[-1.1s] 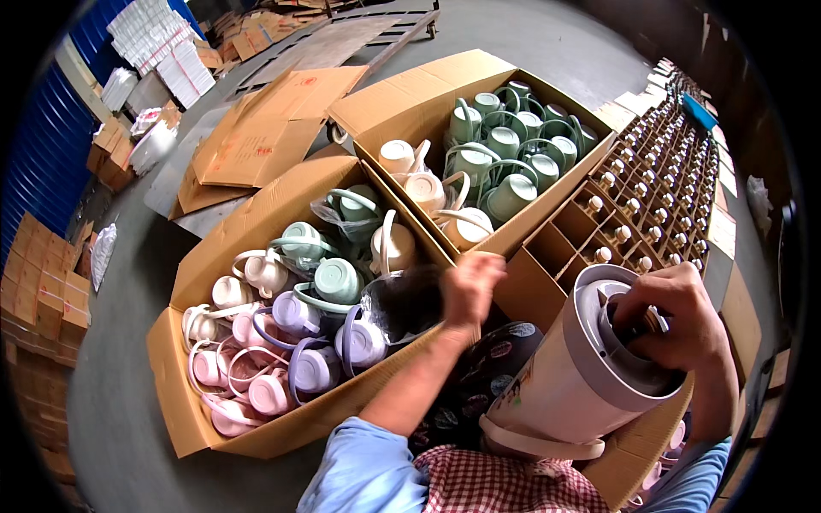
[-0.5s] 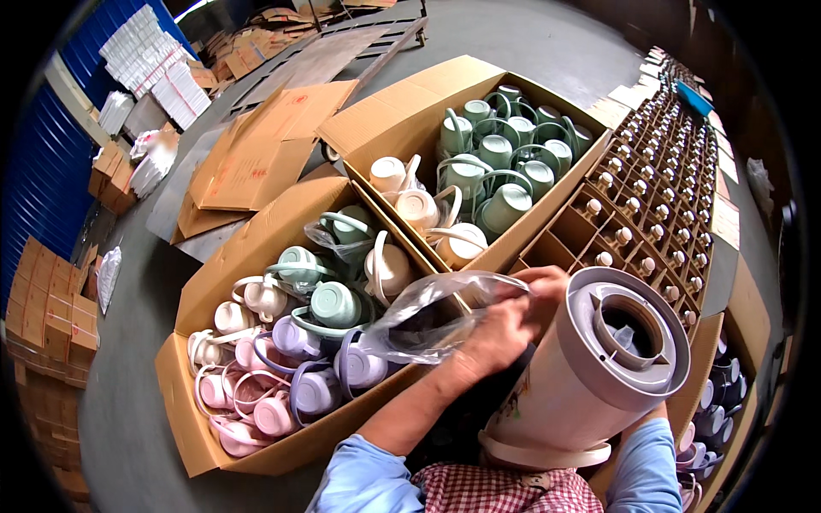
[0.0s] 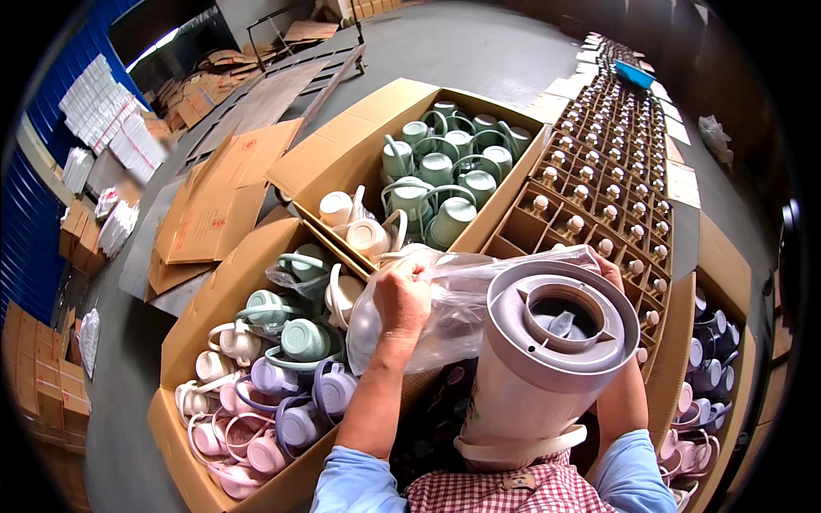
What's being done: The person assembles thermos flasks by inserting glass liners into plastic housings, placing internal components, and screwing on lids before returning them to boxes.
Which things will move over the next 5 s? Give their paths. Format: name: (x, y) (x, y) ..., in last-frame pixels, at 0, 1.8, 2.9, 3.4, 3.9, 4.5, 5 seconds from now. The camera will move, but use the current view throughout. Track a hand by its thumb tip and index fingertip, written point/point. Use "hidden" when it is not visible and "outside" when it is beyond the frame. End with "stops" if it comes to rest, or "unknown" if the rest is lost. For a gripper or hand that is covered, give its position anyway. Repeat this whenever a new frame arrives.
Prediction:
cream thermos flask: (541, 366) (556, 279) (388, 172) (374, 160) stops
clear plastic bag: (430, 308) (548, 252) (369, 182) (362, 179) stops
green thermos housing: (452, 222) (452, 222) (452, 222) (449, 225) (472, 159) (490, 304) (556, 365)
clear plastic bag: hidden hidden hidden hidden (449, 183) (462, 240) (619, 265)
green thermos base cap: hidden hidden hidden hidden hidden (457, 198) (577, 284)
left hand: (423, 276)/(421, 265) (510, 323)/(522, 273) (398, 198)/(390, 198) (389, 212)/(375, 204) (480, 269)/(489, 266) (470, 283)/(483, 285) (520, 265)/(545, 270)
right hand: (582, 250)/(571, 250) (572, 402)/(572, 400) (428, 171)/(426, 159) (449, 213)/(451, 202) (575, 104)/(583, 107) (565, 457)/(550, 447) (643, 301)/(637, 296)

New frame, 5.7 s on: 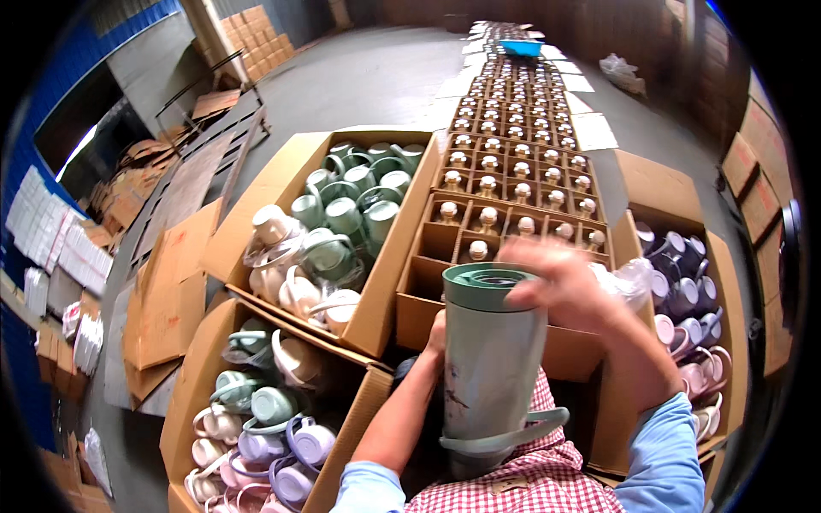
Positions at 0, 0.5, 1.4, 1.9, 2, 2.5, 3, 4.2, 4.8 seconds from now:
green thermos housing: (491, 372) (450, 353) (450, 353) (450, 353) (450, 353) (462, 356) (448, 354) stops
green thermos base cap: (491, 285) (451, 297) (408, 272) (384, 253) (385, 254) (315, 262) (299, 289) (375, 223) (395, 221)
silver glass liner: (478, 253) (478, 253) (478, 253) (472, 249) (470, 230) (433, 222) (443, 325) (445, 317) (445, 317)
left hand: (465, 299)/(488, 304) (280, 299)/(348, 233) (414, 311)/(369, 235) (366, 258)/(390, 253) (395, 265)/(417, 263) (389, 202)/(421, 198) (360, 276)/(378, 304) (307, 223)/(319, 208) (382, 264)/(365, 219)
right hand: (518, 281)/(513, 256) (513, 241)/(480, 218) (426, 234)/(402, 246) (476, 247)/(470, 232) (475, 226)/(462, 200) (499, 148)/(489, 117) (430, 329)/(445, 296) (426, 260)/(394, 212) (425, 196)/(402, 218)

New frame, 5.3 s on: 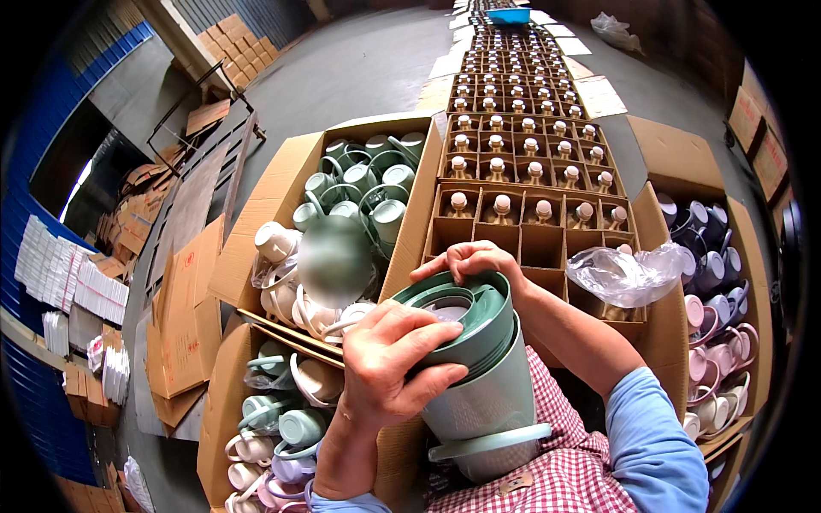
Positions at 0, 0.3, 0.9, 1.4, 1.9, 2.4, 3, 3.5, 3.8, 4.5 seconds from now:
green thermos housing: (480, 400) (488, 397) (481, 399) (480, 398) (497, 401) (477, 406) (493, 399) (471, 401) (475, 397) (481, 405)
green thermos base cap: (454, 321) (463, 315) (455, 326) (455, 332) (454, 315) (453, 332) (464, 316) (447, 335) (454, 331) (462, 340)
left hand: (463, 374)/(453, 328) (486, 354)/(470, 320) (460, 379)/(451, 340) (429, 385)/(440, 328) (508, 340)/(482, 314) (439, 377)/(438, 347) (516, 362)/(496, 323) (426, 380)/(425, 351) (452, 380)/(452, 339) (399, 293)/(433, 290)
right hand: (465, 265)/(463, 282) (465, 265)/(467, 281) (470, 276)/(468, 291) (451, 294)/(455, 302) (480, 243)/(434, 257) (518, 265)/(437, 267) (524, 232)/(431, 248) (523, 272)/(437, 265) (520, 288)/(447, 273) (499, 326)/(471, 327)

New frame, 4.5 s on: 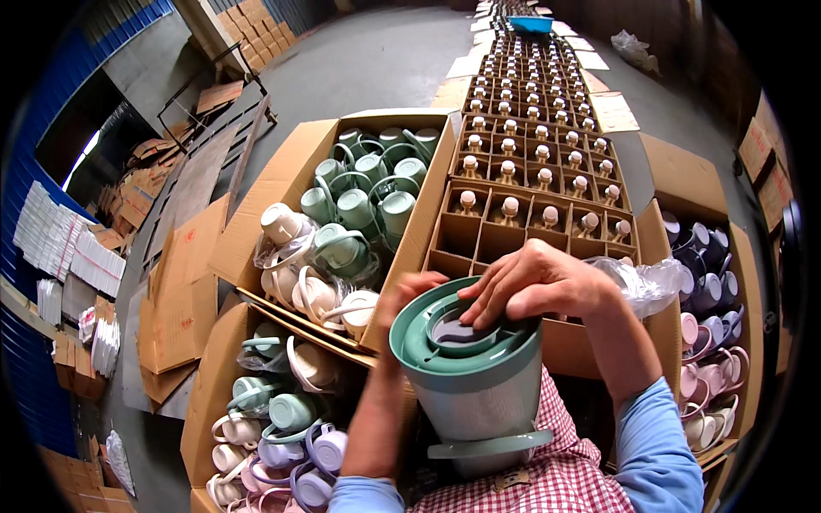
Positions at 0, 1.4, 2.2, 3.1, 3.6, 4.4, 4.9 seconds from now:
green thermos housing: (482, 398) (518, 480) (491, 386) (488, 399) (462, 392) (414, 448) outside
clear plastic bag: (643, 283) (643, 283) (623, 286) (487, 297) (453, 298) (425, 410) (260, 485)
green thermos base cap: (466, 332) (529, 446) (475, 310) (480, 326) (443, 312) (343, 372) hidden
left hand: (404, 281)/(438, 281) (461, 332)/(495, 360) (408, 357)/(434, 361) (403, 366)/(394, 370) (385, 378)/(393, 375) (415, 511)/(402, 499) (319, 445)/(307, 443)
right hand: (509, 316)/(479, 318) (547, 458)/(532, 466) (599, 246)/(622, 246) (584, 387)/(572, 375) (567, 451)/(540, 424) outside/(554, 495) (247, 486)/(229, 463)

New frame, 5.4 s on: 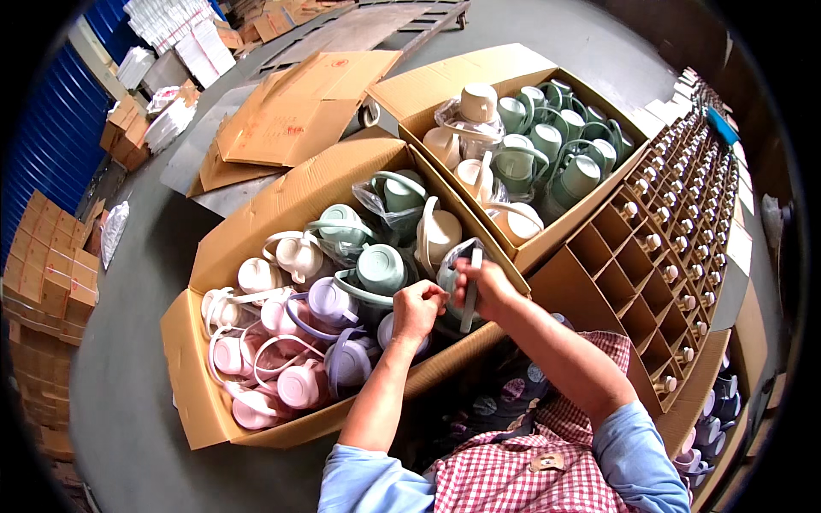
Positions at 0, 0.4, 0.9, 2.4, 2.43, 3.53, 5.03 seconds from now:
green thermos housing: (464, 287) (460, 293) (488, 268) stops
clear plastic bag: (458, 272) (443, 292) (443, 292) (443, 292) (443, 292) hidden hidden
cream thermos housing: (439, 237) (432, 234) (462, 169) (622, 348) stops
grey-purple thermos base cap: hidden hidden hidden (693, 268) (693, 268) (605, 183) (609, 201)
silver glass liner: (665, 386) (665, 386) (665, 386) (665, 386) (665, 386) (669, 373) (681, 300)
left hand: (445, 294)/(441, 293) (433, 245)/(417, 229) (391, 112)/(372, 109) (595, 175)/(632, 160) (597, 183)/(632, 175) (581, 144)/(581, 142) (628, 225)/(649, 248)
right hand: (458, 262)/(455, 264) (467, 299)/(468, 279) (520, 276)/(513, 269) (727, 287)/(684, 226) (727, 311)/(682, 229) (666, 352)/(669, 344) (682, 325)/(671, 265)

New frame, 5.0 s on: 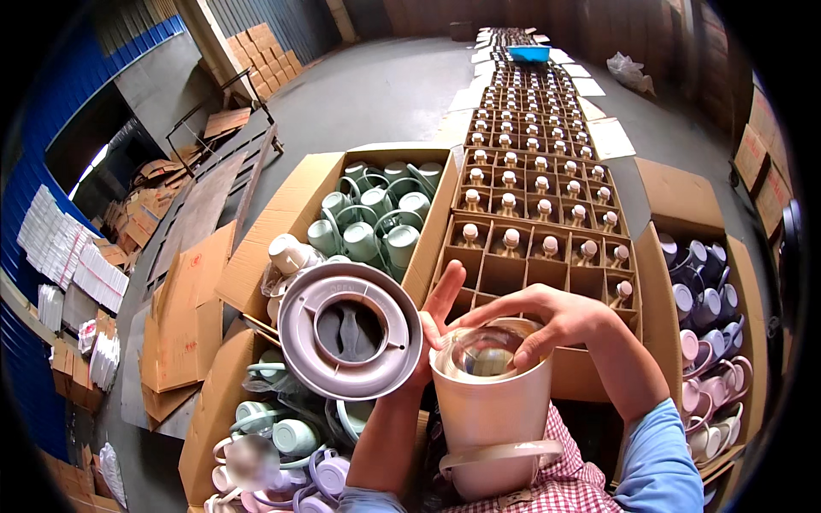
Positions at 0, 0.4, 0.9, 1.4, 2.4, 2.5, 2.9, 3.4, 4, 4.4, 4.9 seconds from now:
cream thermos housing: (494, 410) (494, 410) (494, 410) (496, 416) (494, 418) (492, 416) (492, 414) (506, 413) (496, 412) (497, 414) (499, 466)
grey-purple thermos base cap: (349, 331) (381, 269) (423, 292) (498, 327) (496, 335) (490, 333) (491, 331) (504, 318) (494, 332) (492, 331) (504, 402)
left hand: (392, 326)/(432, 324) (343, 288)/(358, 263) (390, 354)/(372, 294) (499, 364)/(488, 329) (471, 377)/(473, 343) (453, 361)/(463, 336) (476, 351)/(478, 332) (521, 351)/(503, 333) (494, 373)/(489, 341) (503, 369)/(497, 339) (477, 411)/(509, 413)
right hand: (518, 367)/(474, 314) (498, 377)/(476, 334) (513, 336)/(488, 320) (507, 282)/(495, 295) (529, 294)/(516, 308) (531, 283)/(515, 295) (554, 275)/(492, 275) (563, 251)/(485, 258) (574, 282)/(485, 290) (560, 267)/(479, 288) (580, 276)/(553, 334)

